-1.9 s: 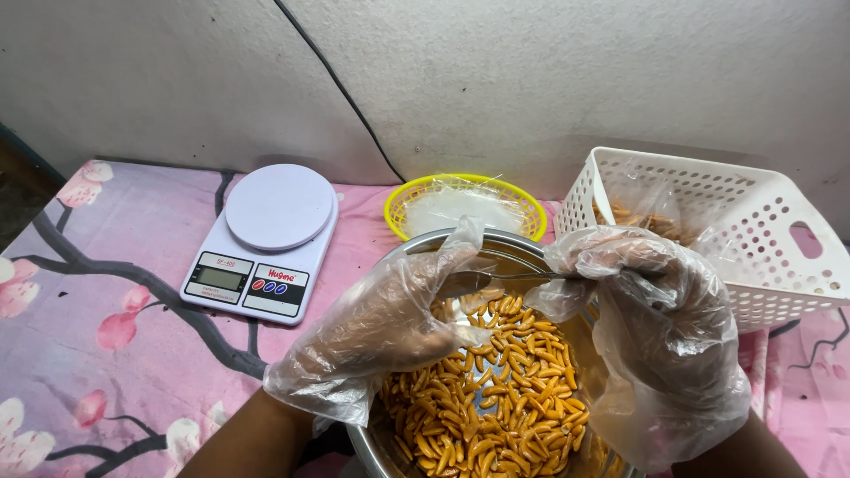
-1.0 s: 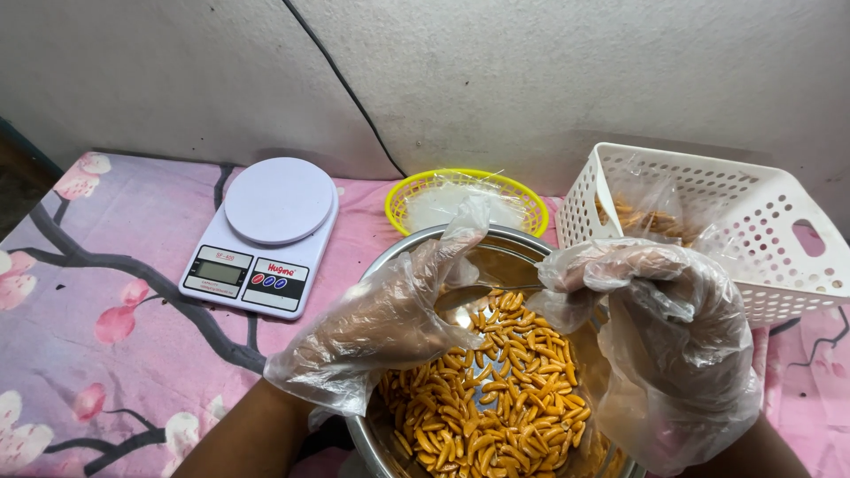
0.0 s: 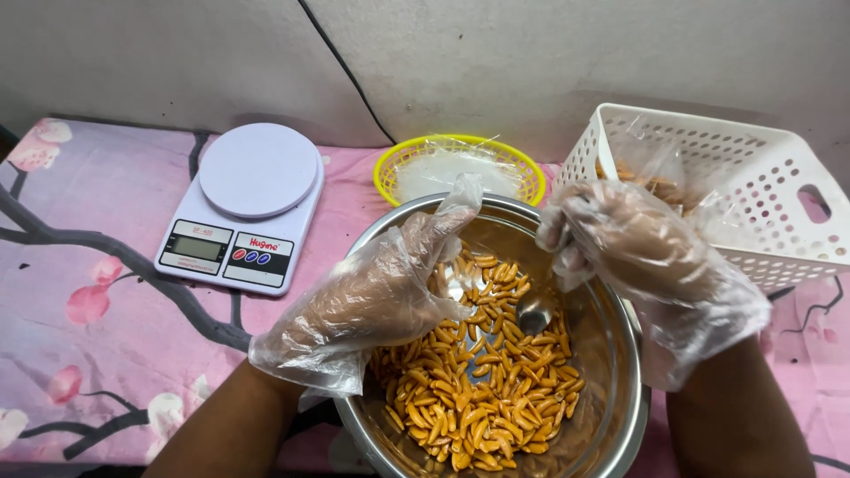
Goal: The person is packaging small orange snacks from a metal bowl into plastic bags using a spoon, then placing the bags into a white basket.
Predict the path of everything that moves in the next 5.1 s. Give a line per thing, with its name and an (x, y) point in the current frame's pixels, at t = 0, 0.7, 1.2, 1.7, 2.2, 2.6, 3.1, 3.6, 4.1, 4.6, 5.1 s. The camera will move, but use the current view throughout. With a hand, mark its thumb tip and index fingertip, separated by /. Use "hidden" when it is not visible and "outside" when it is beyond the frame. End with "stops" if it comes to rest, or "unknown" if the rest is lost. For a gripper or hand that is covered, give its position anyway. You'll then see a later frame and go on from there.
metal spoon: (546, 285) (526, 323) (550, 278) (561, 221) (519, 245) (508, 252) (534, 270) (518, 312) (506, 305) (529, 284) (534, 210)
left hand: (460, 308)/(471, 212) (459, 318)/(466, 218) (461, 318)/(468, 211) (458, 323)/(468, 207) (455, 314)/(468, 207) (463, 302)/(462, 201) (455, 297)/(460, 197) (452, 296)/(464, 203) (452, 299)/(464, 205) (454, 299)/(460, 205) (454, 295)/(461, 198)
right hand: (586, 209)/(557, 218) (525, 235)/(516, 261) (620, 162)/(587, 200) (684, 147)/(643, 159) (613, 219)/(592, 205) (590, 286)/(587, 259) (567, 200)/(554, 217) (531, 222)/(519, 241) (520, 223)/(512, 246) (582, 190)/(556, 208) (674, 187)/(676, 174)

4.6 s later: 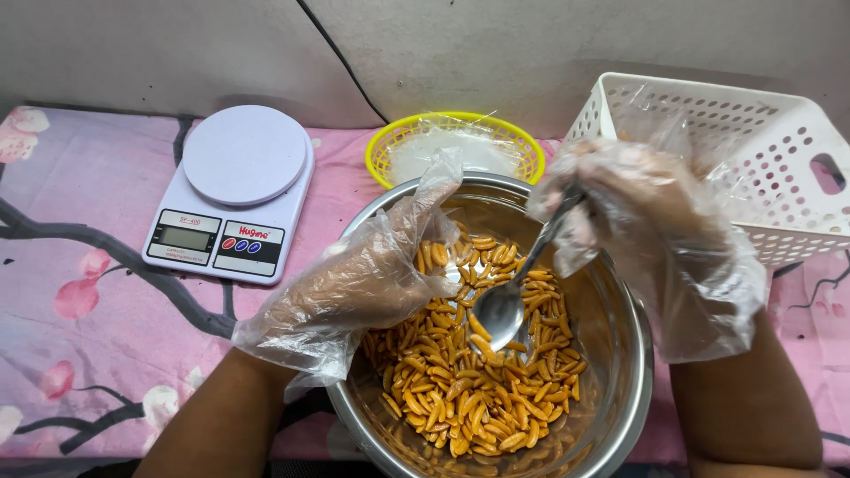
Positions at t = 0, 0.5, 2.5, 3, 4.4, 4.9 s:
metal spoon: (526, 266) (528, 188) (475, 313) stops
clear plastic snack bag: (437, 258) (439, 245) (465, 258) (456, 260) (654, 188) (660, 188)
left hand: (449, 282)/(453, 184) (449, 278)/(454, 177) (452, 275)/(464, 204) (466, 274)/(470, 244) (449, 294)/(451, 284) (446, 293)/(450, 274)
right hand: (582, 165)/(554, 185) (679, 158)/(682, 143) (514, 250)/(544, 265) (487, 280)/(481, 224) (735, 160)/(722, 133) (797, 138)/(747, 117)

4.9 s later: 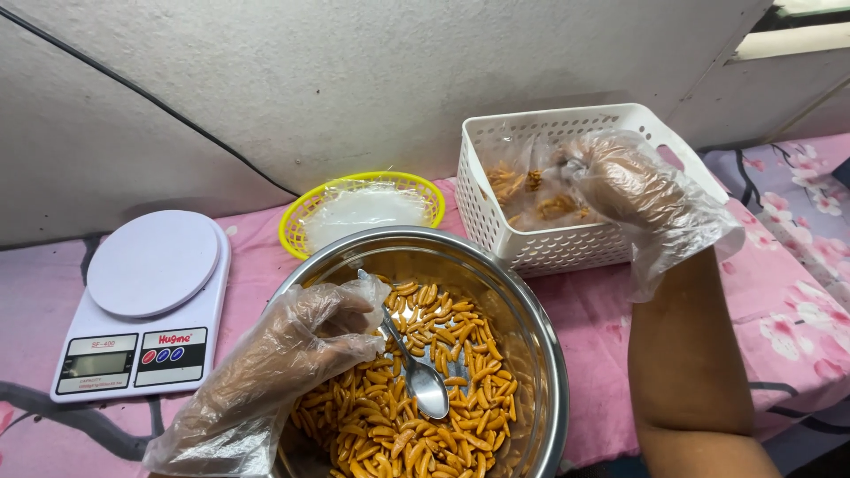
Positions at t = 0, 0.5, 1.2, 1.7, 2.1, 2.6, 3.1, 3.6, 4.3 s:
clear plastic snack bag: (551, 199) (534, 211) stops
clear plastic snack bag: hidden hidden hidden hidden hidden (355, 203) (363, 191) (327, 236) (331, 251)
left hand: (372, 347)/(374, 327) (370, 349)/(373, 328) (381, 342)/(380, 328) (385, 346)/(373, 354) (382, 350)/(362, 361) (369, 325)/(362, 338) (378, 322)/(379, 324) (335, 280)/(315, 228) (332, 279)/(329, 247)
right hand: (638, 136)/(597, 127) (556, 197)/(530, 191) (528, 184)/(529, 180) (383, 220)/(390, 204) (340, 251)/(362, 212) (367, 187)/(375, 191) (370, 166)/(367, 173) (355, 205)/(338, 208) (349, 208)/(354, 211)

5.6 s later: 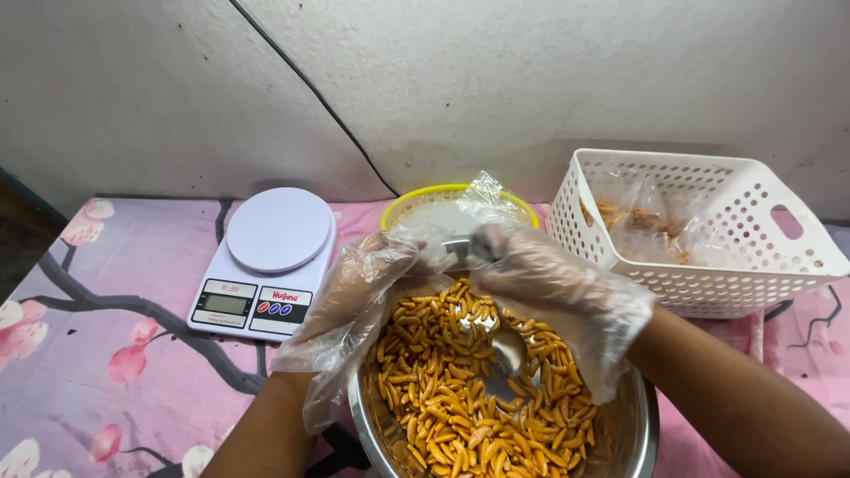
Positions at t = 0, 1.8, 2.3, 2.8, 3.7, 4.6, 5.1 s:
metal spoon: (497, 319) (512, 222) (508, 230) (480, 258) (477, 252) (497, 335) (509, 317)
clear plastic snack bag: (428, 263) (449, 292) (465, 282) (455, 280) (438, 270) (438, 277) (445, 280)
left hand: (424, 258)/(428, 242) (428, 273)/(441, 250) (477, 323)/(434, 212) (448, 250)/(460, 211) (450, 283)/(428, 213) (447, 302)/(436, 223) (461, 317)/(440, 223)
right hand: (492, 275)/(466, 257) (586, 169)/(585, 170) (571, 176)/(570, 177) (543, 256)/(525, 241) (525, 227)/(502, 232) (527, 285)/(506, 294) (532, 228)/(519, 256)

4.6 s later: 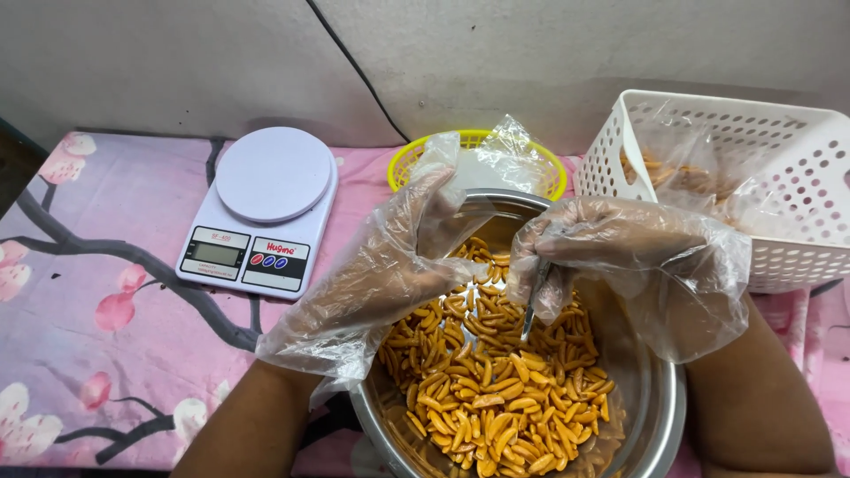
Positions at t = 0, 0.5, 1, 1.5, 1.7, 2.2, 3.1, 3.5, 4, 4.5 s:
metal spoon: (529, 323) (535, 293) (612, 200) (544, 208) (562, 179) (559, 250) (536, 272) (604, 191) (561, 202) (584, 195)
clear plastic snack bag: (453, 239) (460, 242) (472, 256) (473, 249) (461, 248) (439, 224) (441, 222) (451, 252) stops
left hand: (461, 267)/(453, 176) (477, 286)/(459, 176) (485, 304)/(474, 194) (486, 302)/(474, 194) (490, 295)/(496, 194) (418, 262)/(441, 172) (427, 250)/(443, 173) (470, 295)/(475, 193) (485, 300)/(476, 197) (475, 280)/(480, 196)
right hand: (564, 257)/(535, 266) (569, 186)/(550, 219) (755, 158)/(696, 138) (632, 190)/(605, 182) (710, 171)/(658, 156) (604, 195)/(571, 220) (584, 179)/(553, 206) (755, 89)/(702, 125) (701, 142)/(676, 151) (769, 115)/(710, 141)

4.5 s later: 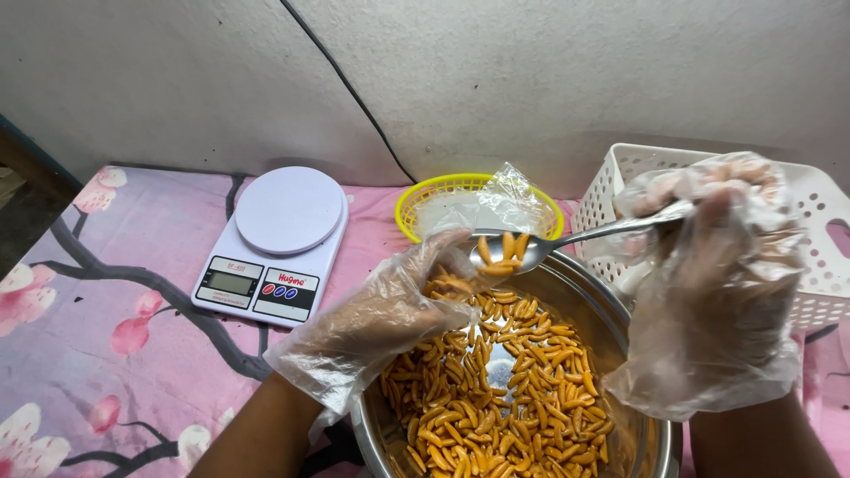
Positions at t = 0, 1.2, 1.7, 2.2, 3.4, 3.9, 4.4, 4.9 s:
metal spoon: (574, 239) (498, 357) stops
clear plastic snack bag: (452, 284) (463, 295) (528, 268) (474, 312) (750, 254) (675, 240) (694, 248) (694, 248)
left hand: (476, 314)/(481, 236) (459, 326)/(485, 281) (465, 314)/(464, 230) (476, 334)/(494, 316) (470, 340)/(481, 322) (466, 341)/(484, 329) (468, 335)/(491, 321) (474, 314)/(485, 301)
right hand: (728, 176)/(685, 195) (522, 310)/(504, 270) (587, 266)/(577, 275) (511, 316)/(498, 308) (782, 233)/(779, 241) (820, 236)/(691, 248) (708, 205)/(704, 223) (509, 194)/(529, 199)

